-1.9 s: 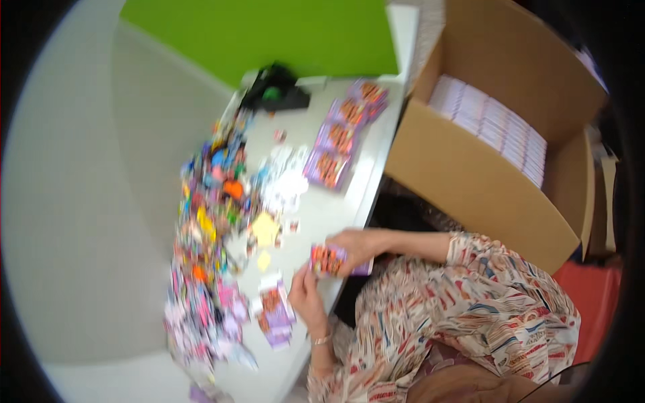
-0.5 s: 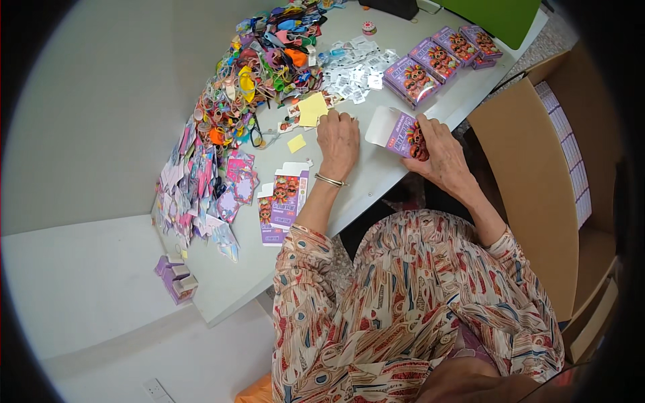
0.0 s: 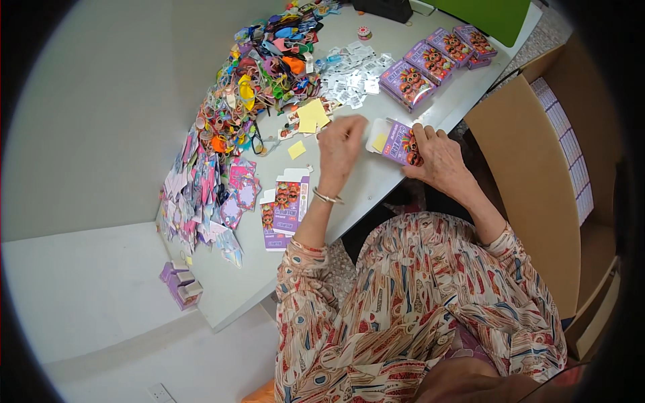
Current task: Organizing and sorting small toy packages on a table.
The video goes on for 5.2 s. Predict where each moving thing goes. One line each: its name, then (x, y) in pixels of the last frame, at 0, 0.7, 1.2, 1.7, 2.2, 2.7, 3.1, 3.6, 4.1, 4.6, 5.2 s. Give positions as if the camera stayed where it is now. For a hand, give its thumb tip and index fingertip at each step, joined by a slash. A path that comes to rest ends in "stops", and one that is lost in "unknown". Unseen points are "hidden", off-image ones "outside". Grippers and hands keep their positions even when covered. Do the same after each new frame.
purple toy box: (403, 144) (399, 140) (399, 141) (380, 152) (374, 141) (379, 141) (375, 143) (363, 151) (366, 157) (369, 155) (377, 144)
purple and pink patterned card: (246, 193) (246, 193) (246, 193) (246, 193) (246, 193) (248, 190) (250, 188) (262, 151) (324, 138) (354, 141) (362, 130)
left hand: (361, 123)/(360, 120) (341, 101)/(335, 100) (348, 103)/(340, 103) (365, 161)/(371, 154) (272, 151)/(264, 144) (258, 163)/(244, 163) (246, 171)/(238, 176) (238, 140)/(239, 138) (293, 133)/(291, 129) (333, 148)/(330, 139) (290, 141)/(281, 130)
right hand: (411, 169)/(419, 129) (407, 165)/(418, 130) (405, 164)/(417, 131) (388, 174)/(391, 139) (374, 167)/(383, 123) (377, 165)/(387, 122) (375, 168)/(383, 124) (368, 172)/(375, 135) (367, 179)/(378, 144) (368, 175)/(381, 141) (370, 165)/(388, 122)

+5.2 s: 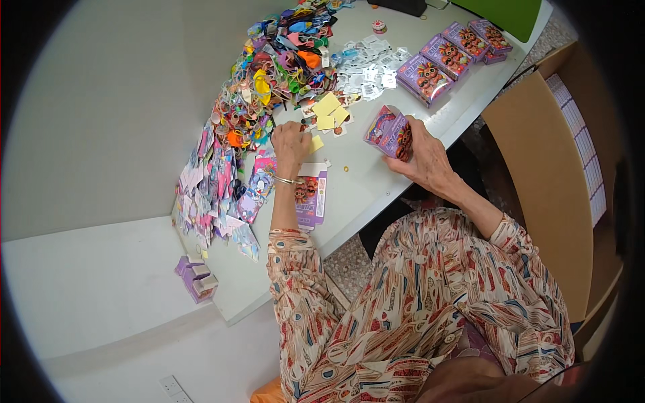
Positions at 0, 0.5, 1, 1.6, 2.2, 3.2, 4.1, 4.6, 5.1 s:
purple toy box: (396, 139) (395, 141) (394, 144) (394, 144) (395, 143) (392, 142) (382, 142) stops
purple and pink patterned card: (381, 125) (380, 128) (377, 135) (379, 136) (380, 134) (379, 134) (366, 135) stops
black loop hair tie: hidden hidden hidden (261, 135) (294, 132) stops
gray hair tie with dark bow: hidden hidden hidden hidden hidden hidden (336, 132) (345, 136) (368, 140)
left hand: (308, 135)/(298, 124) (288, 126)/(284, 123) (287, 141)/(283, 135) (248, 131)/(247, 130) (269, 122)/(269, 122) (277, 118)/(273, 111) (310, 139)/(318, 131) (320, 137)/(328, 134) (360, 131)/(369, 128)
right hand: (389, 160)/(406, 117) (392, 161)/(406, 120) (391, 163)/(403, 123) (393, 163)/(404, 124) (392, 163)/(403, 124) (392, 163)/(402, 124) (388, 167)/(394, 124) stops

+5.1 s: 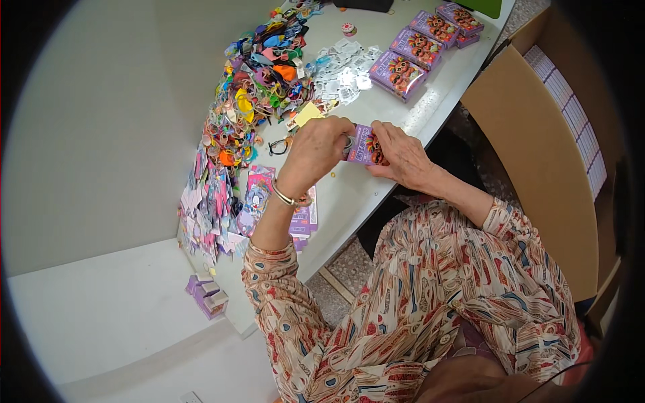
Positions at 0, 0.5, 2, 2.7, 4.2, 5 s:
purple toy box: (368, 146) (368, 144) (376, 129) stops
purple and pink patterned card: (348, 138) (350, 138) (360, 120) hidden hidden hidden
gray hair tie with dark bow: (348, 144) (344, 121) (343, 136) (357, 116) hidden hidden
left hand: (339, 136)/(347, 132) (338, 125)/(333, 113) (336, 133)/(333, 130) (358, 134)/(352, 125) (363, 139)/(357, 132) (351, 149)/(340, 130)
right hand: (374, 168)/(375, 126) (373, 167)/(377, 125) (375, 148)/(385, 107) (372, 152)/(381, 112) (378, 153)/(383, 102) (377, 153)/(375, 108)

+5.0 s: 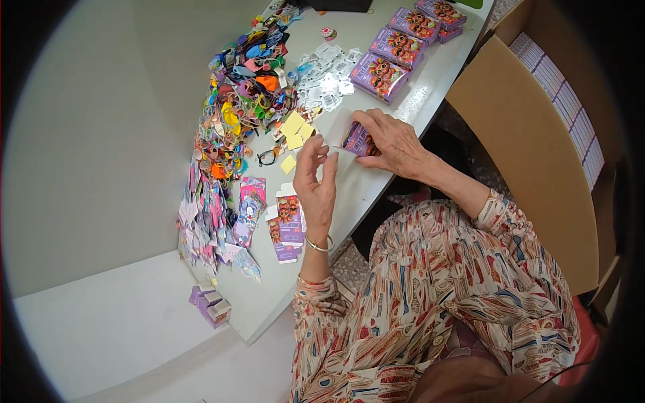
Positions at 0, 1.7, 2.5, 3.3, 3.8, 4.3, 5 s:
purple toy box: (360, 139) (362, 144) (361, 143) (365, 139) (362, 141) (367, 147) (369, 121)
left hand: (335, 158)/(322, 140) (346, 146)/(345, 139) (355, 154)/(348, 137) (361, 141)/(353, 126) (337, 136)/(335, 124) (353, 159)/(346, 132) (330, 166)/(310, 148)
right hand: (362, 159)/(356, 114) (365, 163)/(358, 120) (367, 160)/(359, 119) (368, 161)/(367, 112) (371, 161)/(366, 118) (370, 169)/(367, 123) (370, 143)/(370, 96)

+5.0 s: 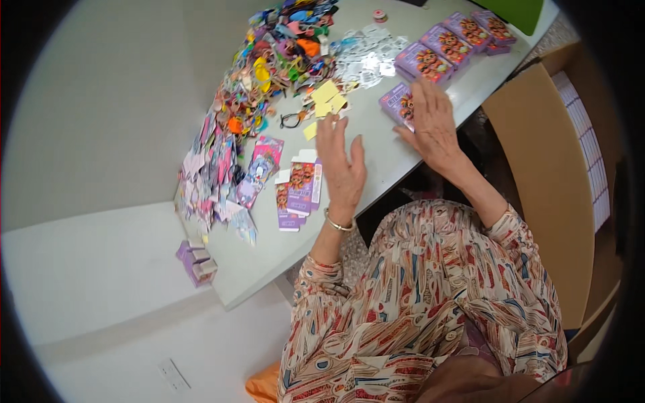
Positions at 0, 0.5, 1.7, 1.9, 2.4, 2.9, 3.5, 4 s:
purple toy box: (303, 184) (303, 176) (363, 147) (363, 147) (374, 153) (383, 171) (385, 177) (386, 180)
left hand: (356, 142)/(340, 119) (321, 184)/(289, 166) (349, 157)/(345, 157) (351, 159)/(340, 154) (355, 162)/(337, 141) (366, 179)/(358, 142) (373, 189)/(361, 148) (359, 171)/(342, 140)
right hand: (399, 129)/(412, 84) (374, 179)/(372, 154) (360, 177)/(380, 123) (362, 174)/(383, 129) (373, 174)/(372, 145) (385, 192)/(378, 161) (389, 200)/(387, 168) (389, 205)/(386, 171)

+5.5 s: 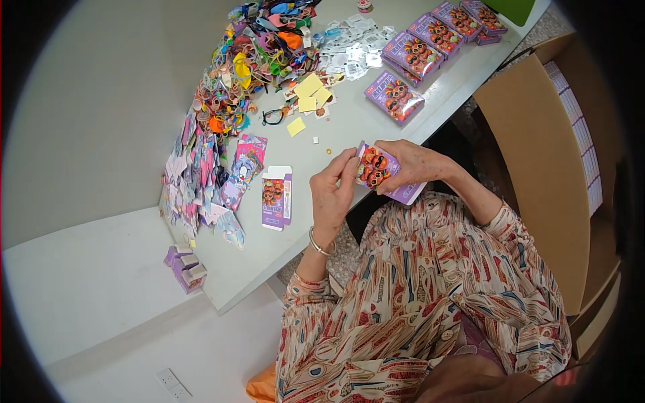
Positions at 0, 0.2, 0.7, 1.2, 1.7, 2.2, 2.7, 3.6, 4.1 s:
purple toy box: (384, 172) (385, 172) (389, 174) (362, 150) (373, 147) (374, 147) (383, 142) (386, 139) (388, 138)
yellow-backed sticker: (295, 127) (295, 127) (295, 127) (295, 127) (299, 125) (300, 128) (358, 129) hidden hidden
left hand: (355, 160)/(355, 151) (355, 160)/(355, 152) (362, 178)/(357, 151) (340, 156)/(343, 144) (299, 131)/(291, 121) (302, 132)/(293, 127) (355, 132)/(355, 122) (344, 70)/(341, 69) (343, 77)/(337, 77)
right hand: (382, 193)/(379, 163) (382, 196)/(379, 166) (383, 193)/(379, 166) (375, 184)/(362, 117) (377, 177)/(377, 122) (387, 173)/(386, 126) (395, 170)/(397, 121) unknown

